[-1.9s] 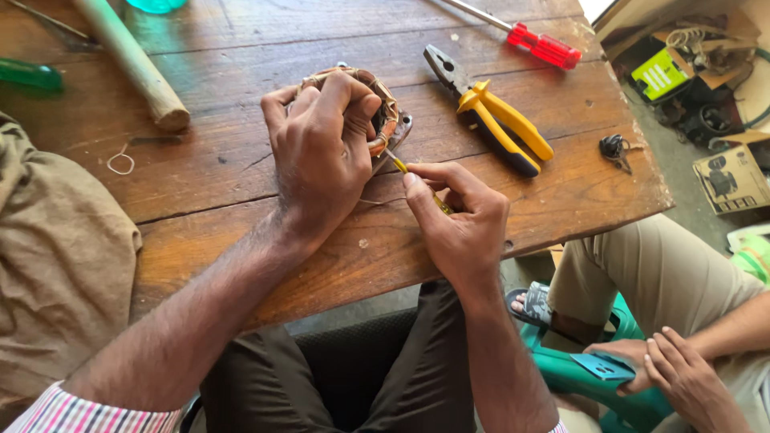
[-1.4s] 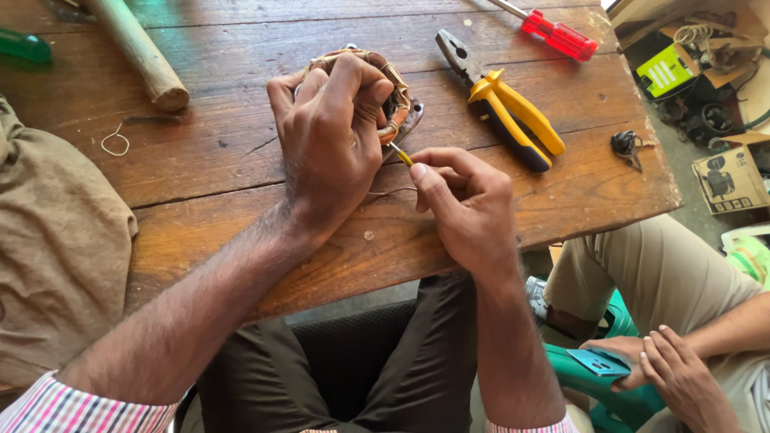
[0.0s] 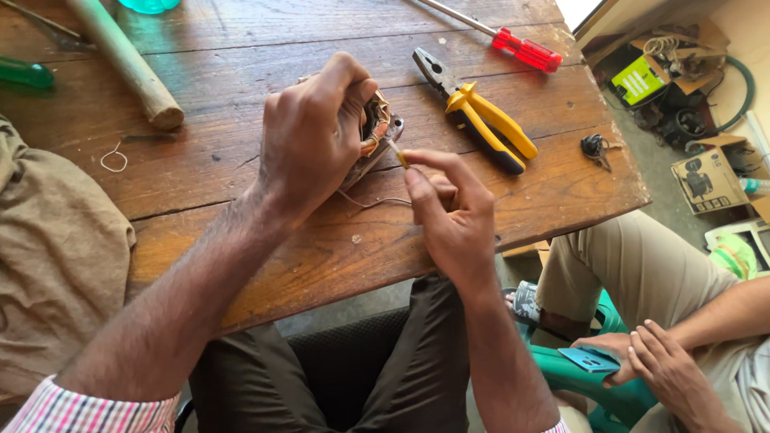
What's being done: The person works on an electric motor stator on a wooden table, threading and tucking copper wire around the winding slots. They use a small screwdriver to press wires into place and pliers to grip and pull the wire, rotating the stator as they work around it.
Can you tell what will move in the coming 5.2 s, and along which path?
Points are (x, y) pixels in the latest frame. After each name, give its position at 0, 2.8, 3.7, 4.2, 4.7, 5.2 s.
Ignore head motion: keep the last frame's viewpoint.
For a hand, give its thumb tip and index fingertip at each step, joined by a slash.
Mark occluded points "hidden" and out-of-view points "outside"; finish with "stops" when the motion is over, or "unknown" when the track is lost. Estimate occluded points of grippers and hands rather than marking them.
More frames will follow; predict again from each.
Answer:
motor stator with copper windings: (371, 127) (397, 140) (397, 140) (341, 107) stops
small yellow screwdriver: (405, 162) (426, 158) (423, 165) (463, 187) (448, 214) (471, 199)
cream lacing thread: hidden hidden (394, 158) (414, 174) (399, 169) (400, 163)
left hand: (373, 76)/(362, 93) (408, 60)/(416, 69) (413, 207)/(398, 196) (378, 160)/(394, 129) (381, 158)/(394, 125) (389, 152)/(387, 122)
right hand: (409, 176)/(404, 155) (431, 167)/(422, 173) (406, 175)/(403, 166) (443, 189)/(435, 199) (484, 156)/(453, 176) (498, 157)/(461, 170)

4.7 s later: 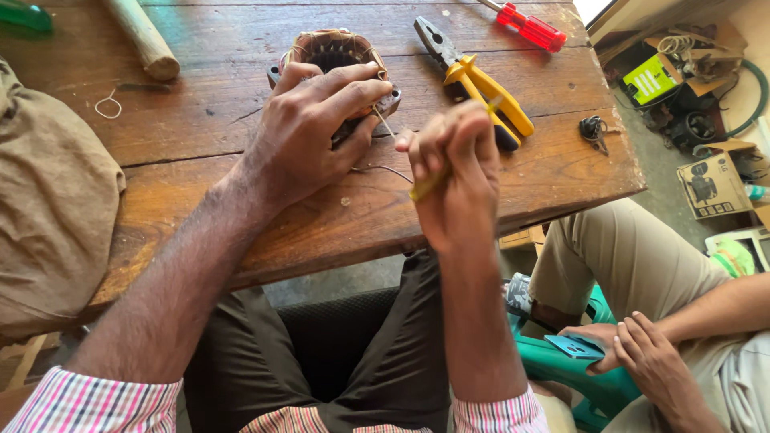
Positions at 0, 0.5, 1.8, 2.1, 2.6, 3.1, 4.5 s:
motor stator with copper windings: (333, 66) (335, 67) (346, 89) stops
small yellow screwdriver: (436, 178) (456, 159) hidden (411, 120) (426, 125) (415, 125) (403, 135)
cream lacing thread: (386, 125) (385, 112) (346, 97) (346, 97) (346, 97) hidden (365, 123)
left hand: (374, 123)/(388, 88) (383, 118)/(381, 85) (340, 72)/(322, 49) (367, 119)/(352, 100) (364, 127)/(350, 110) (361, 129)/(353, 109) (361, 136)/(348, 110)
right hand: (473, 118)/(442, 140) (483, 114)/(448, 130) (447, 112)/(428, 94) (400, 124)/(409, 109) (398, 127)/(407, 108) (395, 120)/(402, 109) (367, 134)/(388, 125)

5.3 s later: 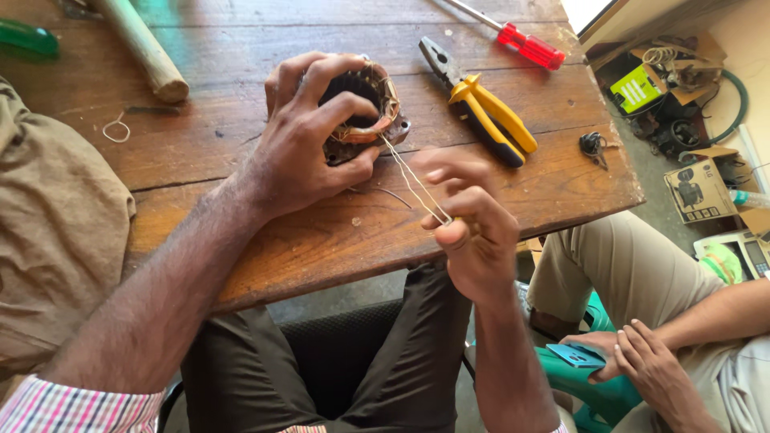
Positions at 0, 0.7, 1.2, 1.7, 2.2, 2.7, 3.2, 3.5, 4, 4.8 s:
motor stator with copper windings: (360, 108) (362, 104) (366, 105) (365, 106) (365, 106) (357, 100) (359, 103) (363, 101) (352, 73) (377, 112)
small yellow screwdriver: hidden hidden (577, 306) (460, 199) (444, 165) (433, 143) (603, 123) outside (424, 155) (495, 104)
cream lacing thread: (416, 185) (434, 224) (418, 206) (402, 188) (385, 170) (385, 170) (474, 58) (389, 138) (395, 157) (491, 49)
left hand: (371, 158)/(365, 121) (371, 159)/(366, 119) (396, 156)/(371, 121) (390, 158)/(372, 133) (381, 144)/(375, 125) (386, 144)/(376, 127) (382, 144)/(361, 133) (386, 145)/(369, 119) (403, 131)/(397, 115) (400, 157)/(399, 88)
right hand: (444, 240)/(436, 227) (482, 319)/(468, 331) (547, 299)/(547, 304) (460, 216)/(466, 191) (426, 154)/(427, 139) (415, 132)/(422, 122) (584, 60)/(552, 66) outside/(763, 74) (391, 135)/(398, 95) (475, 70)/(458, 76)

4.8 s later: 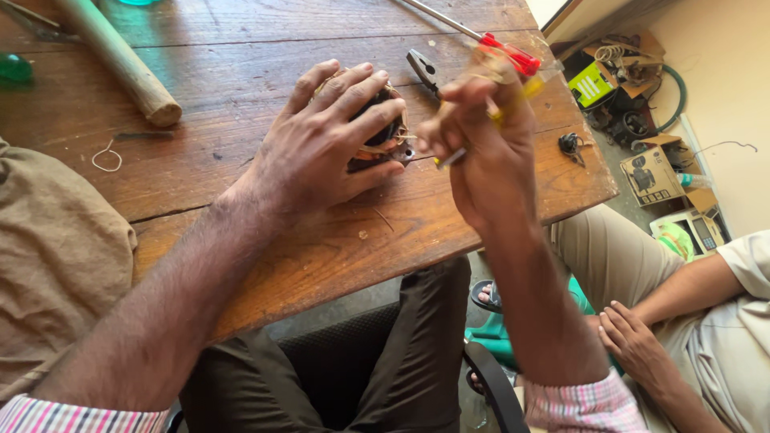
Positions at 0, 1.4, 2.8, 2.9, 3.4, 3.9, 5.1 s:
motor stator with copper windings: (375, 126) (355, 124) stops
small yellow screwdriver: (496, 118) (450, 169) (433, 153) (424, 151) (433, 142) (435, 160) (443, 153)
cream lacing thread: (487, 66) (377, 135) (368, 140) (360, 148) (366, 141) (358, 136) (369, 76)
left hand: (400, 169)/(395, 102) (359, 141)/(356, 129) (381, 129)/(356, 127) (382, 136)/(361, 125) (366, 115)/(356, 117) (370, 104)/(350, 126) (359, 39)/(369, 62)
right hand: (476, 87)/(458, 92) (437, 170)/(432, 148) (410, 146)/(417, 138) (409, 142)/(418, 133) (408, 136)/(417, 129) (413, 141)/(426, 131) (420, 139)/(422, 112)

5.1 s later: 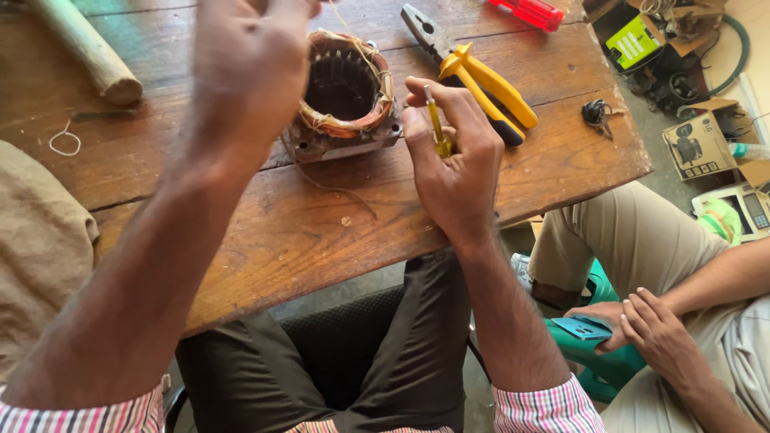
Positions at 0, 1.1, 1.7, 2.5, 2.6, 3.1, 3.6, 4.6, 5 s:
motor stator with copper windings: (342, 94) (364, 92) (362, 93) (360, 86) (361, 89) (342, 88) (349, 87) (339, 88) (338, 89)
small yellow screwdriver: (438, 126) (461, 187) outside outside (466, 43) (447, 130) (440, 131) (394, 138) (398, 135)
cream lacing thread: (351, 36) (484, 141) (376, 66) (383, 69) (384, 69) (277, 12) (325, 10) (335, 38) (335, 38)
left hand: outside/(345, 17) (400, 156)/(389, 45) (393, 162)/outside (393, 146)/(357, 95) (390, 145)/(352, 102) (345, 77)/(323, 81) (346, 86)/(343, 64) (357, 164)/(360, 56) (357, 160)/(362, 52)
right hand: (410, 110)/(413, 78) (481, 135)/(453, 150) outside (412, 7)/(420, 7) (441, 52)/(446, 20) (428, 129)/(440, 96) (425, 134)/(432, 102) (391, 146)/(394, 129) (396, 139)/(401, 125)

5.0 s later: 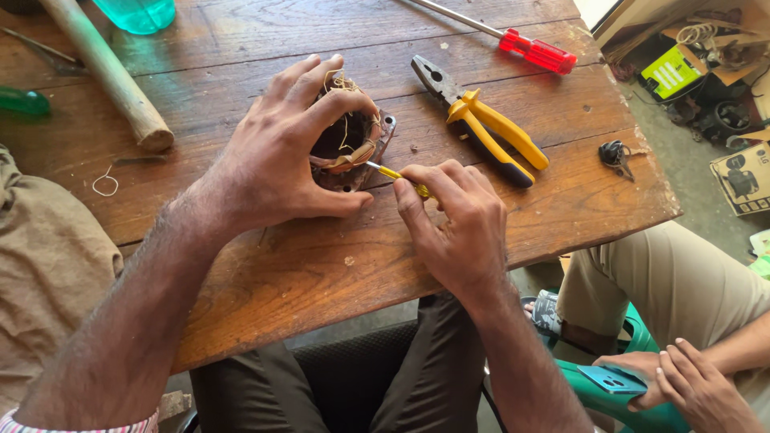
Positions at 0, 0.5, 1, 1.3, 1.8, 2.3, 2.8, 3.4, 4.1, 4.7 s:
small yellow screwdriver: (402, 180) (408, 178) (423, 169) (420, 185) (407, 178) (387, 170) (400, 157) (405, 173) stops
cream lacing thread: (340, 94) (340, 94) (340, 94) (340, 94) (340, 94) (340, 94) (340, 94) (322, 123) (347, 132) (337, 121)
left hand: (364, 202)/(368, 104) (365, 200)/(368, 103) (364, 200)/(368, 103) (368, 203)/(368, 109) (369, 193)/(370, 104) (349, 168)/(341, 146) (367, 193)/(337, 143) (356, 124)/(346, 120) (335, 90)/(327, 103) (328, 78)/(320, 94)
right hand: (400, 184)/(405, 171) (396, 181)/(406, 173) (397, 160)/(407, 151) (396, 161)/(405, 155) (377, 165)/(383, 160) (365, 164)/(383, 171) (386, 159)/(392, 175) (380, 166)/(388, 163) (381, 163)/(389, 156) (381, 163)/(387, 142)

